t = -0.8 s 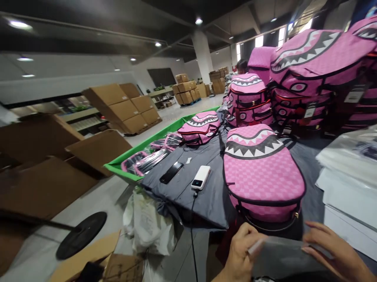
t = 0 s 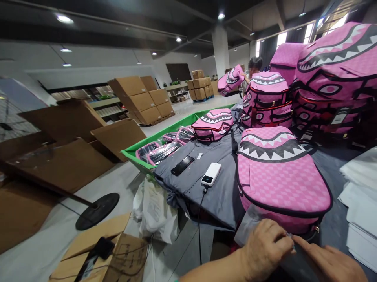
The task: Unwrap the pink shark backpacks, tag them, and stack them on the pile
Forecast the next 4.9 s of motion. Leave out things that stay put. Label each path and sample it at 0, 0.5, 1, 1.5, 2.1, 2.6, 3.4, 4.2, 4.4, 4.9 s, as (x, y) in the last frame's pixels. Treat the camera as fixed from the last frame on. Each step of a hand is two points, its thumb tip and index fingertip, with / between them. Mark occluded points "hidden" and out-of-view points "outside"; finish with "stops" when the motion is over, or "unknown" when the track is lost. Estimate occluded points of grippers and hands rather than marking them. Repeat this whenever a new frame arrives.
pink shark backpack: (282, 182) (279, 180) (278, 182) (280, 180) (282, 182) (281, 175) (299, 170) (283, 175) stops
translucent white wrapping sheet: (259, 231) (296, 242) (280, 234) (277, 235) (286, 241) (295, 234) (318, 209) (284, 222) (281, 229) (287, 232)
left hand: (296, 248)/(288, 243) (284, 246)/(296, 249) (289, 243)/(290, 239) (274, 245)/(284, 242) (281, 246)/(281, 239) (270, 233)/(268, 224) (284, 211)/(287, 206) (260, 208)/(266, 210) (269, 235)/(266, 225) (275, 227)/(281, 215)
right hand: (312, 255)/(295, 237) (325, 233)/(324, 238) (318, 246)/(310, 233) (311, 245)/(303, 242) (311, 245)/(308, 244) (310, 246)/(320, 237) (346, 207)/(349, 214) (303, 231)/(302, 225) (304, 227)/(292, 217) (311, 230)/(300, 231)

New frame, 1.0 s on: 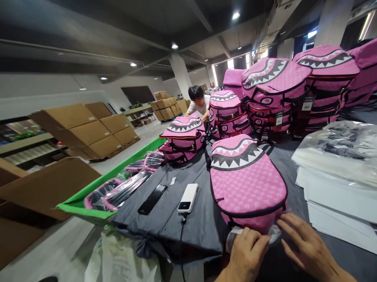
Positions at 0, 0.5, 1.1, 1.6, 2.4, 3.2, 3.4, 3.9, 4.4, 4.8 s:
pink shark backpack: (247, 184) (250, 182) (251, 184) (248, 177) (256, 170) (249, 177) stops
translucent white wrapping sheet: (259, 235) (260, 237) (267, 239) (270, 229) (274, 201) (259, 222) (260, 230) (264, 230) (271, 232) (273, 236)
left hand: (267, 241)/(268, 236) (258, 249)/(265, 241) (263, 247)/(262, 240) (251, 238)/(248, 230) (251, 213)/(252, 207) (237, 216)/(242, 216) (251, 240)/(247, 231) (255, 230)/(257, 215) (257, 239)/(254, 240) (259, 242)/(256, 242)
right hand: (289, 232)/(281, 223) (287, 233)/(280, 233) (286, 233)/(284, 233) (283, 236)/(286, 223) (290, 192)/(293, 197) (275, 223)/(273, 218) (275, 219)/(265, 213) (279, 220)/(273, 224) (269, 218)/(276, 224) (276, 225)/(280, 228)

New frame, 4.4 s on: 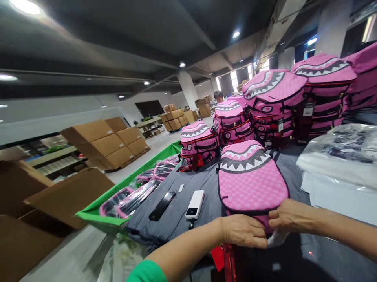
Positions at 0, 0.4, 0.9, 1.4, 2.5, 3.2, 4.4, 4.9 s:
left hand: (262, 245)/(260, 246) (264, 248)/(261, 248) (262, 247)/(263, 243) (254, 253)/(260, 249) (269, 244)/(262, 239) (251, 227)/(253, 225) unknown
right hand: (274, 224)/(280, 230) (281, 231)/(285, 234) (280, 223)/(282, 230) (299, 233)/(298, 228) (276, 236)/(271, 232) (289, 228)/(279, 224) outside outside

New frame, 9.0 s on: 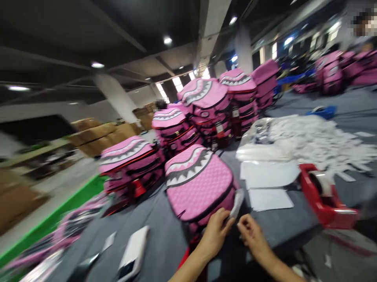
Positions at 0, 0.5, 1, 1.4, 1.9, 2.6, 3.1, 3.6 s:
translucent white wrapping sheet: (237, 204) (235, 204) (234, 205) (234, 207) (234, 205) (234, 206) (231, 213) (227, 216)
right hand: (235, 225)/(237, 231) (280, 220)/(283, 234) (231, 214)/(232, 212) (231, 224)/(229, 226) (235, 217)/(242, 230) (242, 225)/(238, 217) (240, 204)/(235, 199) (227, 202)/(227, 197)

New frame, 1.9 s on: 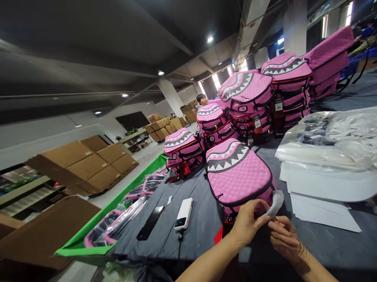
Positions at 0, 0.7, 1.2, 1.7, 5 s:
pink shark backpack: (239, 179) (239, 180) (240, 180) (242, 177) (227, 179)
translucent white wrapping sheet: (274, 204) (274, 206) (270, 212) (213, 238) (213, 238)
red and black hang tags: (220, 234) (220, 234) (220, 234) (220, 234) outside
left hand: (271, 219)/(269, 208) (266, 231)/(274, 218) (261, 221)/(261, 203) (228, 184)/(219, 178) (230, 236)/(242, 250)
right hand: (276, 216)/(283, 232) (283, 227)/(278, 218) (282, 206)/(275, 199) (267, 199)/(266, 194) unknown

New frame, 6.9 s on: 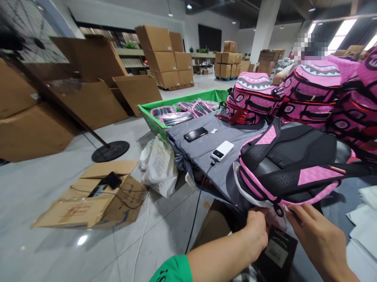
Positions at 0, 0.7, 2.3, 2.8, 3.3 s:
translucent white wrapping sheet: (276, 219) (266, 207) (267, 211) (278, 211) (307, 250)
red and black hang tags: (278, 251) (270, 247) (269, 241) (282, 253) (283, 256)
left hand: (272, 202)/(270, 203) (274, 207)/(271, 206) (276, 212)/(273, 209) (281, 215)/(279, 210) (280, 215)/(271, 212)
right hand: (290, 209)/(290, 206) (275, 223)/(270, 214) (276, 209)/(275, 214) (283, 207)/(281, 209) unknown

